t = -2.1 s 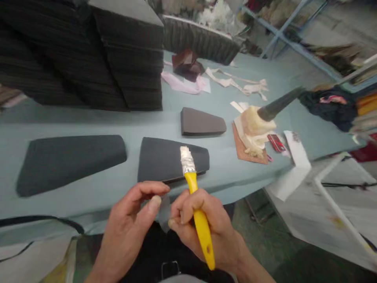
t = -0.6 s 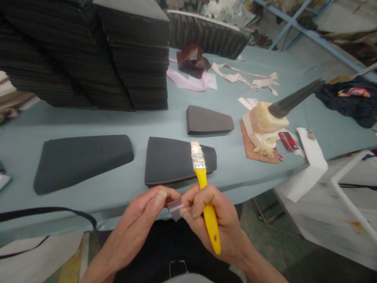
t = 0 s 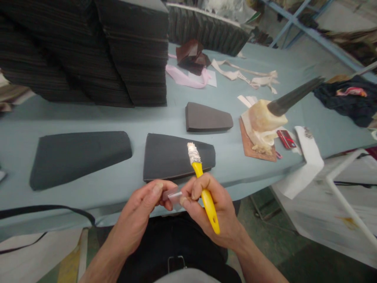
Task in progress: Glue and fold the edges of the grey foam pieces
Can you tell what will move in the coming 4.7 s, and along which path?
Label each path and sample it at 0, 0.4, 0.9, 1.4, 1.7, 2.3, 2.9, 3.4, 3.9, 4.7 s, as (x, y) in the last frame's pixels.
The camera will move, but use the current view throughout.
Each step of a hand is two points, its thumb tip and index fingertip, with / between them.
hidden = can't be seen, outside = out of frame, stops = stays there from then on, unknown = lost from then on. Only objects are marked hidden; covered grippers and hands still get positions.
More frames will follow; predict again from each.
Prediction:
yellow-handled glue brush: (203, 186) (197, 188) (194, 187) (195, 186) (192, 193) (176, 203) (181, 202) (182, 200) (184, 199) (188, 206)
small piece of clear tape: (175, 197) (171, 201) (177, 209) (178, 204) (171, 215) (150, 230) (154, 223) (158, 222) (164, 222) (168, 233)
left hand: (162, 183)/(175, 198) (168, 185)/(172, 199) (177, 204)/(170, 208) (180, 199)/(170, 207) (167, 209)/(162, 221) (143, 226)/(149, 238) (146, 220)/(122, 201) (156, 215)/(155, 215) (152, 215)/(152, 201) (162, 221)/(163, 226)
right hand: (180, 202)/(195, 202) (182, 208)/(187, 204) (185, 204)/(185, 204) (184, 201)/(187, 203) (175, 208)/(181, 209) (149, 235)/(168, 221) (157, 225)/(174, 214) (159, 223)/(175, 213) (164, 217)/(180, 208) (164, 225)/(180, 218)

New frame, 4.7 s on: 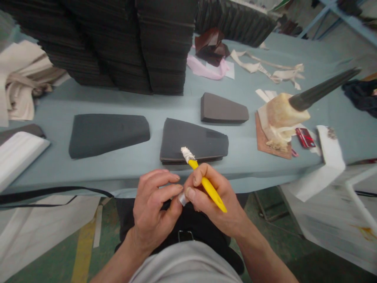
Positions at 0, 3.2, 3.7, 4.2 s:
yellow-handled glue brush: (203, 178) hidden hidden (180, 191)
left hand: (177, 191)/(179, 193) (34, 188)/(48, 185) (46, 183)/(58, 181) (46, 184)/(59, 180)

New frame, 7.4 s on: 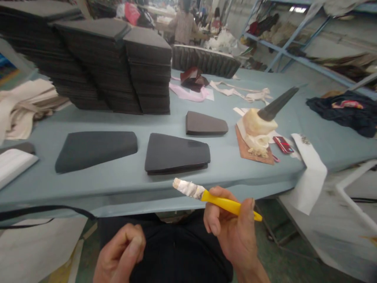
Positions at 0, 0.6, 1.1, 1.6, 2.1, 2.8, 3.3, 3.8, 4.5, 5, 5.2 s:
yellow-handled glue brush: (217, 201) (224, 171) (240, 133) (237, 118) (223, 107) (209, 101) (206, 97) (206, 96) (204, 98) (203, 99) (207, 100)
left hand: (135, 234)/(133, 260) (151, 161)/(151, 160) (185, 96)/(184, 92) unknown
right hand: (251, 196)/(207, 196) (240, 166)/(224, 173) (241, 126)/(237, 136) (239, 110)/(235, 121) (225, 100)/(223, 109) (209, 92)/(205, 103) (204, 89)/(203, 100) (203, 89)/(203, 101) (200, 91)/(201, 103) (199, 93)/(199, 103) (202, 95)/(204, 105)

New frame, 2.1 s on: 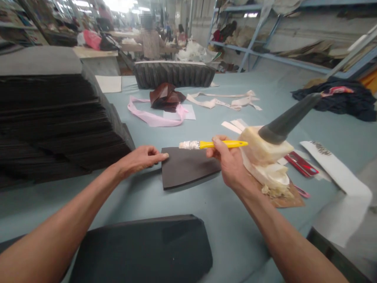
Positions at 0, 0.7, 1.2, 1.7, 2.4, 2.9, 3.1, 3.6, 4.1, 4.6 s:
yellow-handled glue brush: (212, 144) (188, 137) (181, 133) (181, 133) (180, 135) (178, 136) (185, 136) (187, 132) (182, 129) (178, 130)
right hand: (212, 135)/(212, 144) (184, 128)/(185, 138) (174, 126)/(179, 135) (172, 126)/(181, 138) (170, 129)/(179, 140) (168, 132)/(175, 140) (175, 131)/(183, 141) (176, 127)/(182, 136) (166, 131)/(179, 135) (168, 132)/(178, 137)

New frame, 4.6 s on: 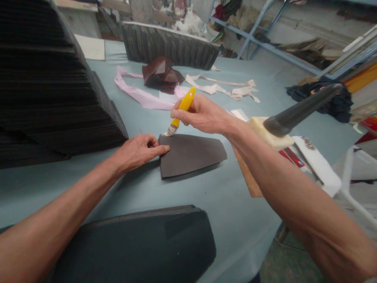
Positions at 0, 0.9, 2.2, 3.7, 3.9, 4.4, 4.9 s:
yellow-handled glue brush: (181, 112) (226, 108) (326, 164) (334, 167) (341, 167) (338, 168) (341, 166)
right hand: (169, 115)/(180, 122) (211, 105)/(214, 116) (317, 155)/(308, 164) (326, 158)/(319, 167) (333, 159)/(329, 170) (329, 159)/(320, 167) (330, 159)/(324, 169)

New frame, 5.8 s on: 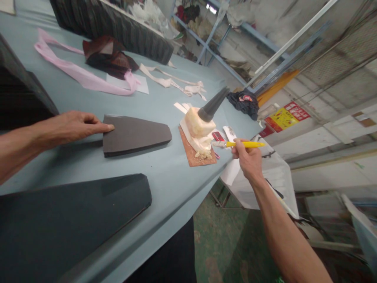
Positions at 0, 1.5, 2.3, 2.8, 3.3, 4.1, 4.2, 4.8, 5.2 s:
yellow-handled glue brush: (237, 145) (234, 150) (232, 144) (226, 141) (223, 139) (233, 140) (232, 142) (232, 142) (234, 144)
right hand: (235, 138)/(233, 144) (228, 143)/(230, 148) (229, 138)/(229, 142) (220, 137)/(220, 141) (216, 135)/(217, 142) (227, 135)/(228, 141) (227, 137)/(228, 144) (227, 136)/(229, 142) (231, 139)/(231, 142)

